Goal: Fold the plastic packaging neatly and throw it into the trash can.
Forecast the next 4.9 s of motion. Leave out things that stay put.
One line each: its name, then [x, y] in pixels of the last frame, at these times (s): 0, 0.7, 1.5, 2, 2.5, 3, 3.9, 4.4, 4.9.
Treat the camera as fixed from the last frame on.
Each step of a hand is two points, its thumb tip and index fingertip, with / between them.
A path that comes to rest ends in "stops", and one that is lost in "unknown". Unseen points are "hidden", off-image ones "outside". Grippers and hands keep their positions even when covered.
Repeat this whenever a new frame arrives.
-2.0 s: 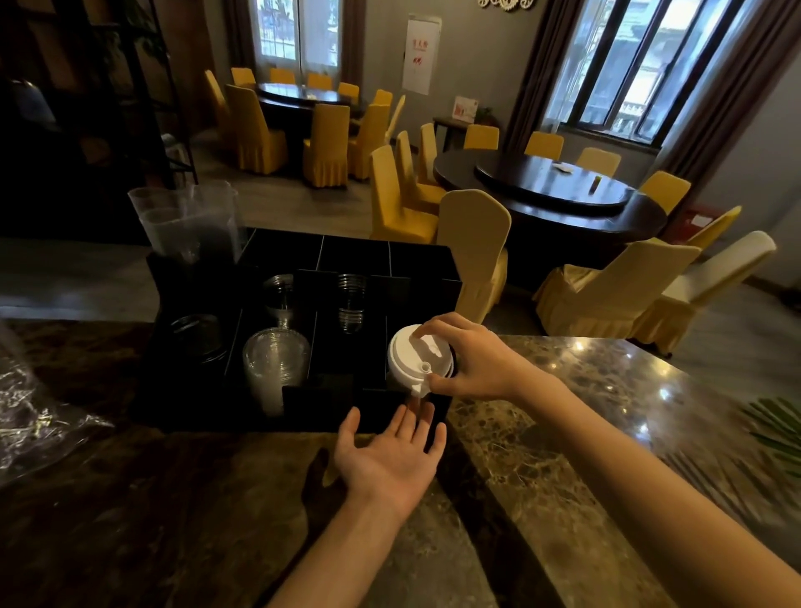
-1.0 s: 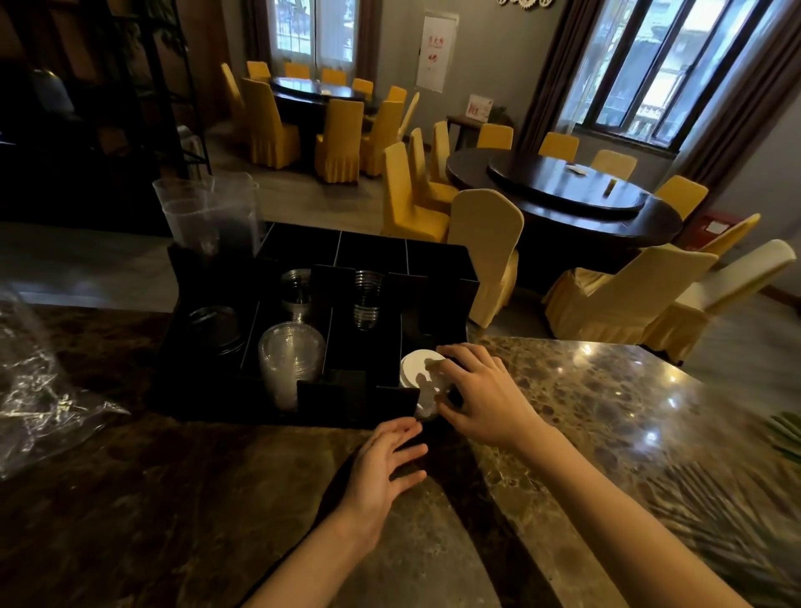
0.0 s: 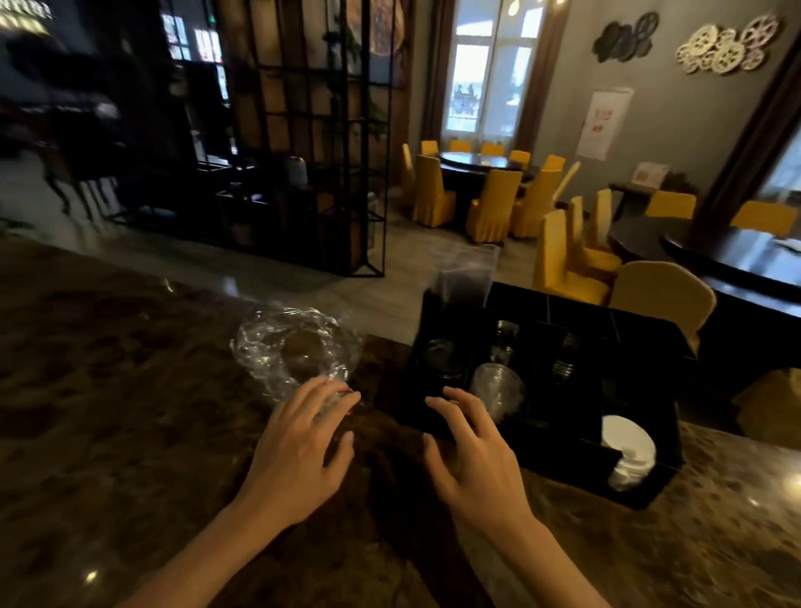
clear plastic packaging bag: [297, 352] [297, 352] [261, 346] [277, 363] [291, 370] [292, 375] [288, 378] [281, 377] [274, 391]
left hand: [351, 433]/[357, 398] [235, 386]/[224, 345] [213, 364]/[203, 316] [188, 353]/[190, 322] [182, 348]/[189, 358] [184, 367]/[184, 363] [162, 375]/[170, 369] [151, 386]/[148, 377] [126, 418]/[126, 403]
right hand: [422, 439]/[427, 398] [238, 381]/[253, 350] [233, 353]/[227, 345] [278, 387]/[261, 379] [274, 412]/[298, 400] [308, 378]/[320, 376] [326, 377]/[330, 382] [335, 401]/[338, 388] [336, 435]/[351, 415]

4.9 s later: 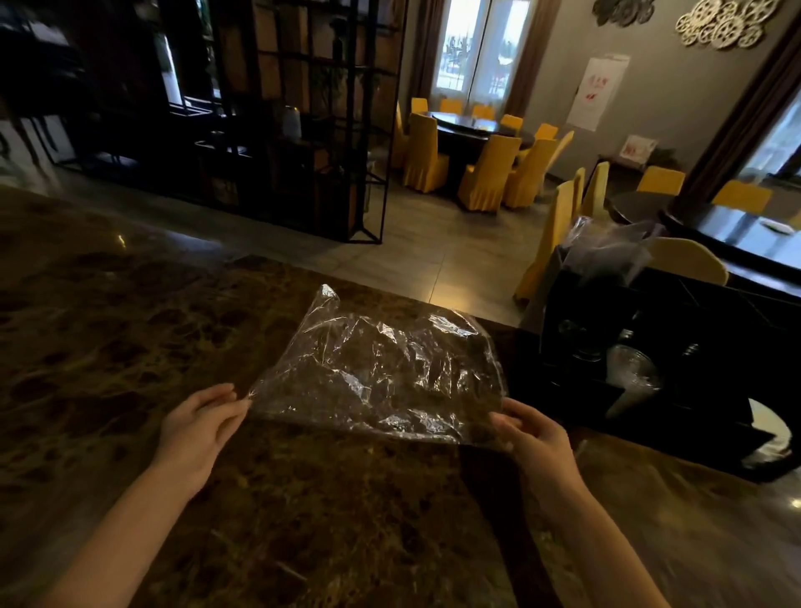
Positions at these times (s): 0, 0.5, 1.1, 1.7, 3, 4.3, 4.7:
clear plastic packaging bag: [382, 372] [383, 389] [386, 394] [385, 383] [347, 385] [364, 397] [364, 408]
left hand: [243, 407]/[235, 389] [268, 311]/[277, 311] [325, 305]/[324, 294] [277, 310]/[276, 302] [244, 432]/[242, 431] [350, 469]/[350, 416] [360, 481]/[367, 421]
right hand: [495, 423]/[499, 402] [515, 347]/[503, 353] [462, 323]/[457, 318] [487, 313]/[489, 305] [381, 483]/[408, 467] [354, 468]/[351, 428] [376, 391]/[380, 362]

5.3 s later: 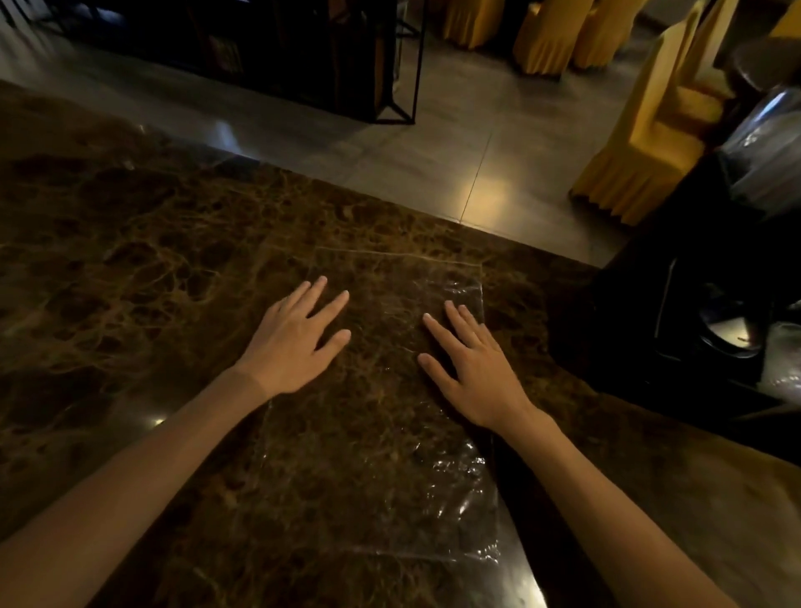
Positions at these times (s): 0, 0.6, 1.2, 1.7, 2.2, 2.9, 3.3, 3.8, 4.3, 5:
clear plastic packaging bag: [382, 401] [396, 414] [400, 402] [385, 413] [393, 421] [395, 414] [397, 415] [397, 420] [388, 424] [424, 438]
left hand: [346, 330]/[343, 290] [326, 332]/[300, 298] [302, 323]/[308, 305] [283, 373]/[304, 359] [370, 367]/[380, 331] [379, 388]/[377, 336] [364, 384]/[342, 327] [433, 384]/[424, 325] [402, 357]/[397, 353] [362, 400]/[367, 328]
right hand: [421, 352]/[428, 309] [477, 352]/[507, 322] [510, 348]/[514, 330] [492, 406]/[482, 397] [462, 383]/[451, 355] [427, 403]/[452, 353] [442, 407]/[472, 359] [496, 408]/[509, 372] [521, 462]/[558, 413] [504, 448]/[540, 389]

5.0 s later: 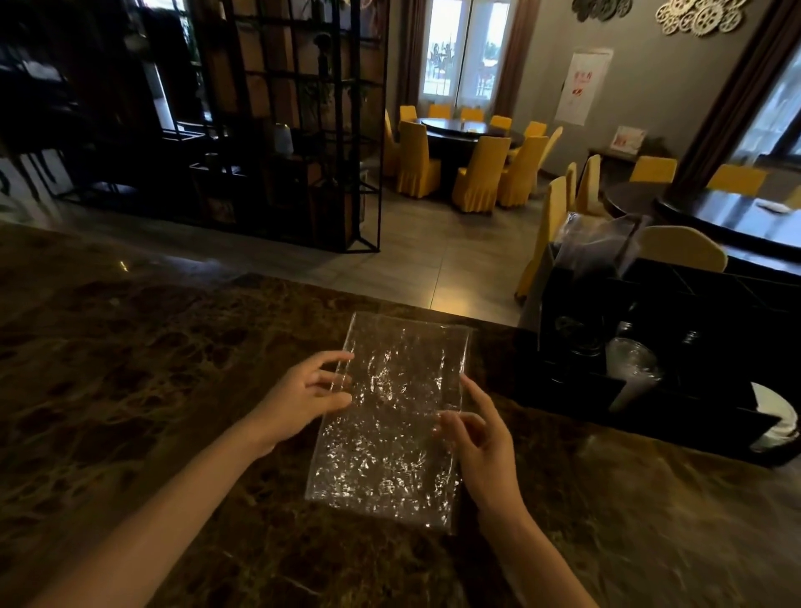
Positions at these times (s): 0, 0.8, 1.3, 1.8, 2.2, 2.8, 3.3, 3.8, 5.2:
clear plastic packaging bag: [394, 420] [400, 422] [403, 424] [415, 367] [407, 456] [405, 461] [405, 467] [416, 475] [458, 533]
left hand: [351, 399]/[352, 353] [342, 422]/[352, 378] [338, 410]/[347, 376] [350, 381]/[355, 365] [366, 508]/[367, 476] [402, 466]/[406, 422] [406, 468]/[405, 428] [406, 471]/[397, 426] [418, 523]/[418, 501]
right hand: [446, 418]/[462, 376] [457, 434]/[461, 395] [466, 431]/[469, 394] [475, 405]/[473, 386] [447, 501]/[452, 472] [400, 452]/[409, 412] [412, 463]/[416, 423] [450, 499]/[465, 472] [490, 535]/[491, 523]

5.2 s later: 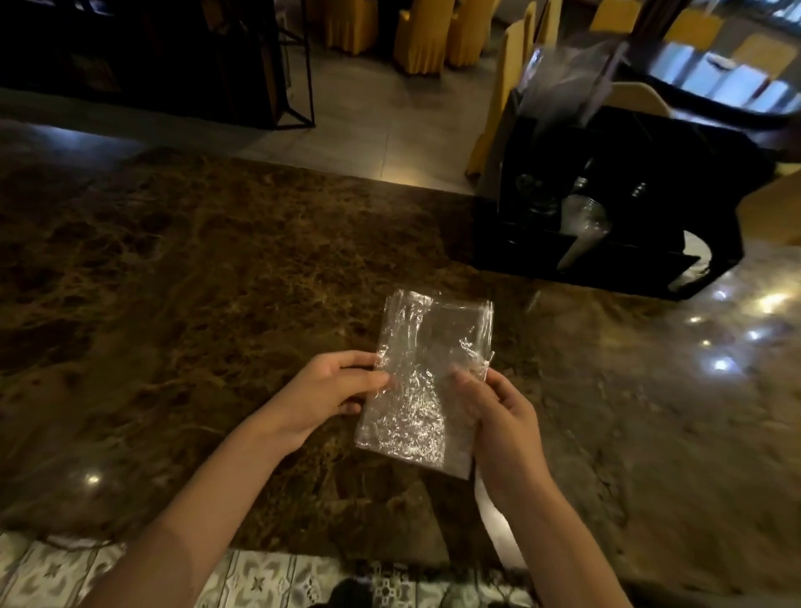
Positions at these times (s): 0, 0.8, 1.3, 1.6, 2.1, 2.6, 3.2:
clear plastic packaging bag: [425, 381] outside outside outside outside outside outside
left hand: [389, 377]/[387, 360] outside/[689, 584] outside outside outside outside outside
right hand: [456, 377]/[456, 368] outside outside outside outside outside outside

